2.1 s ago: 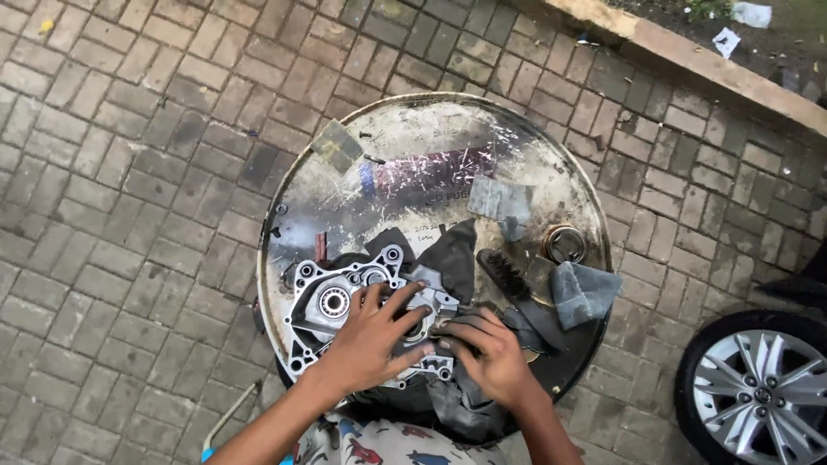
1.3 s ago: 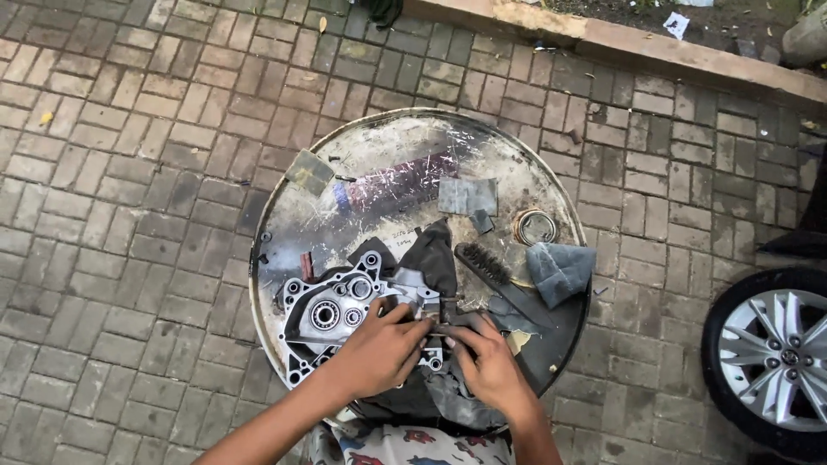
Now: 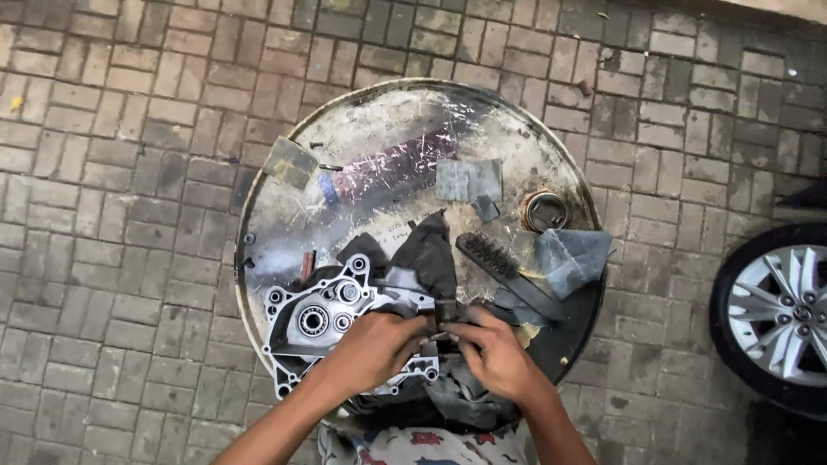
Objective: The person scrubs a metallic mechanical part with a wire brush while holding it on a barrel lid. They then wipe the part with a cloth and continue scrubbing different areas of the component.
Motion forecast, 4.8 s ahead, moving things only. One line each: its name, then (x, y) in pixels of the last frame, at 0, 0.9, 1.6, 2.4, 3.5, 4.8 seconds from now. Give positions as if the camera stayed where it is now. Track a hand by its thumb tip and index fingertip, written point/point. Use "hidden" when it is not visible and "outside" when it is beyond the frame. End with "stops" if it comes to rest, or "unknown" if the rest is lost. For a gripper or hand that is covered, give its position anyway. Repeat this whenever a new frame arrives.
small folded piece of sandpaper: (437, 332) (436, 345) (419, 334) (429, 342) (437, 335) (435, 337)
left hand: (414, 339)/(428, 336) (416, 342)/(431, 331) (406, 343)/(409, 332) (412, 350)/(416, 348) (423, 339)/(432, 341) (419, 339)/(439, 335)
right hand: (462, 337)/(439, 326) (447, 348)/(445, 349) (442, 337)/(427, 325) (445, 348)/(445, 341) (460, 340)/(440, 329) (458, 351)/(438, 330)

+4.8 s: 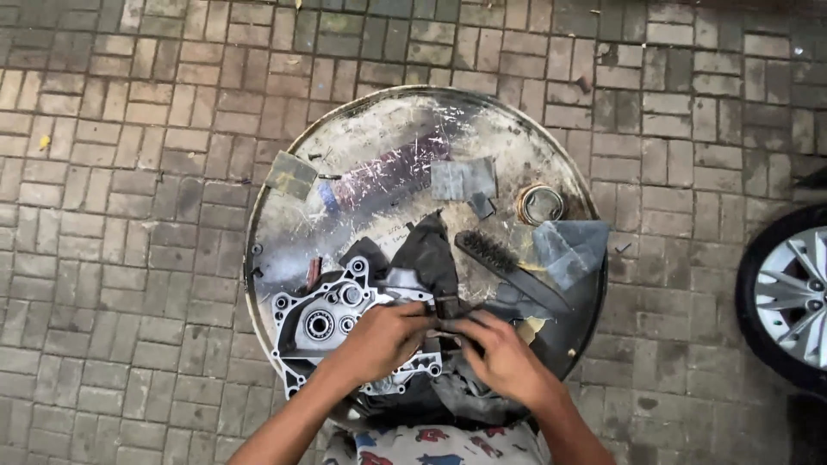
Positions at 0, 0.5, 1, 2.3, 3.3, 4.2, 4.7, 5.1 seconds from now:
left hand: (423, 332)/(442, 327) (424, 362)/(385, 287) (434, 354)/(389, 281) (435, 356)/(387, 281) (426, 347)/(386, 283) (418, 340)/(388, 284) (411, 336)/(386, 281) (413, 335)/(386, 281)
right hand: (463, 343)/(442, 324) (465, 347)/(440, 334) (466, 336)/(429, 325) (470, 342)/(438, 322) (441, 333)/(438, 317) (464, 334)/(431, 331) (464, 333)/(436, 334) (458, 334)/(424, 334)

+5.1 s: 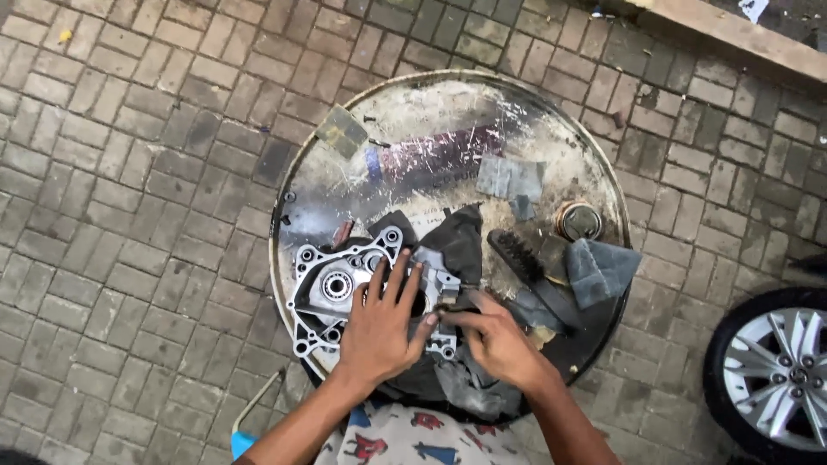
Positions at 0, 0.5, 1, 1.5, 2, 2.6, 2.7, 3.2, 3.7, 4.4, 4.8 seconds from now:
right hand: (473, 327)/(439, 320) (477, 324)/(448, 319) (480, 330)/(448, 318) (468, 323)/(441, 313) (471, 323)/(444, 312) (465, 319)/(449, 300) (464, 321)/(448, 298) (470, 321)/(451, 303) (463, 321)/(446, 298) (473, 321)/(450, 304) (462, 318)/(445, 300)

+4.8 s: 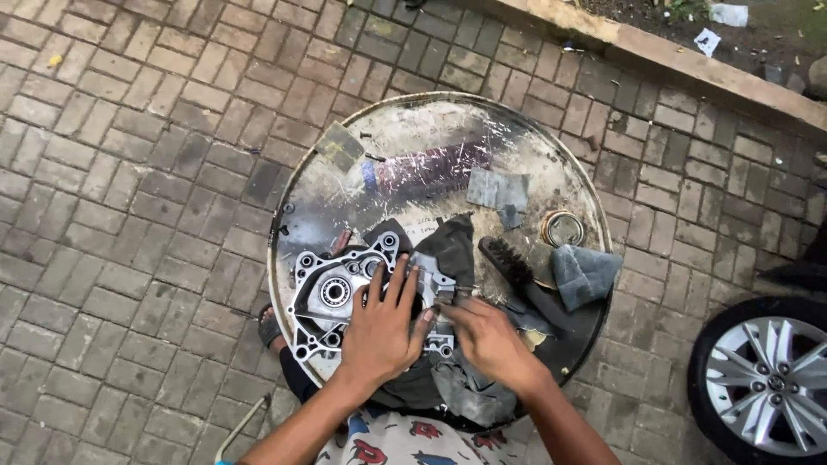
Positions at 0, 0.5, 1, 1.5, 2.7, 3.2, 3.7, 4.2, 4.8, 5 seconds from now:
small folded piece of sandpaper: (442, 306) (441, 307) (441, 305) (464, 311) (448, 309) (465, 313) (446, 304) (454, 305) (447, 304) (446, 305)
right hand: (457, 322)/(440, 305) (459, 322)/(439, 308) (469, 320)/(440, 308) (494, 325)/(468, 312) (472, 323)/(447, 310) (479, 326)/(459, 313) (458, 316)/(446, 301) (461, 319)/(446, 306) (462, 316)/(448, 304) (464, 318)/(442, 301)

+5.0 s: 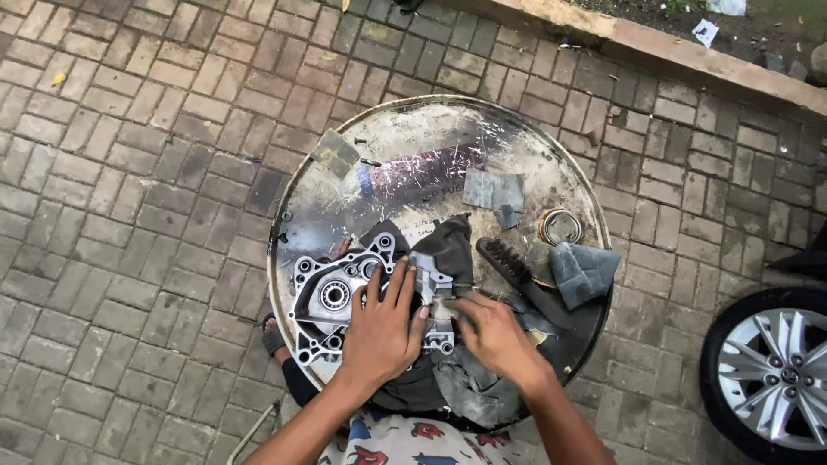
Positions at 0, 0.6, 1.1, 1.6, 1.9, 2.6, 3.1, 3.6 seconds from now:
small folded piece of sandpaper: (445, 306) (438, 302) (446, 305) (442, 303) (439, 302) (459, 307) (473, 305) (485, 315)
right hand: (463, 319)/(441, 302) (458, 314)/(439, 301) (468, 319)/(446, 304) (467, 316)/(445, 300) (467, 314)/(442, 303) (473, 315)/(455, 302) (484, 313)/(483, 310) (494, 325)/(495, 306)

